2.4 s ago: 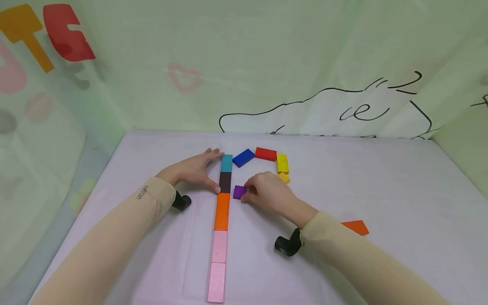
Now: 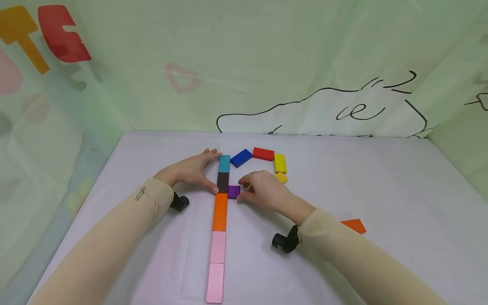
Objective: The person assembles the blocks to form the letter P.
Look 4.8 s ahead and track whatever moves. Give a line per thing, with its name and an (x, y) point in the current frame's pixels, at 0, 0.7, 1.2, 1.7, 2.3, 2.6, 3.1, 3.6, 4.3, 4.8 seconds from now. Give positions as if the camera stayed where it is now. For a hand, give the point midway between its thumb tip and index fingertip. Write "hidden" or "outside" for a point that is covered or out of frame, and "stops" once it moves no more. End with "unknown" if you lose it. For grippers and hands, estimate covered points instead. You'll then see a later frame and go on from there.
orange rectangular block: (352, 227) (352, 227) (352, 227) (349, 228) (311, 217) (297, 213) (292, 218) (267, 206) (256, 201) (255, 196)
right hand: (249, 193) (318, 198) (368, 228) (361, 229) (326, 218) (314, 213) (312, 216) (290, 207) (277, 203) (274, 197)

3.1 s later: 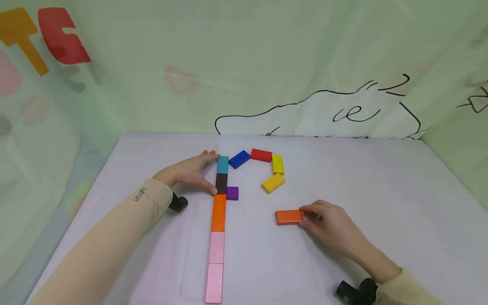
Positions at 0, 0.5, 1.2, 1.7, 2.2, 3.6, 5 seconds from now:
orange rectangular block: (290, 218) (265, 206) (254, 202) (253, 197) stops
right hand: (310, 216) (288, 207) (275, 203) (272, 197) (271, 194) (270, 193) (288, 187)

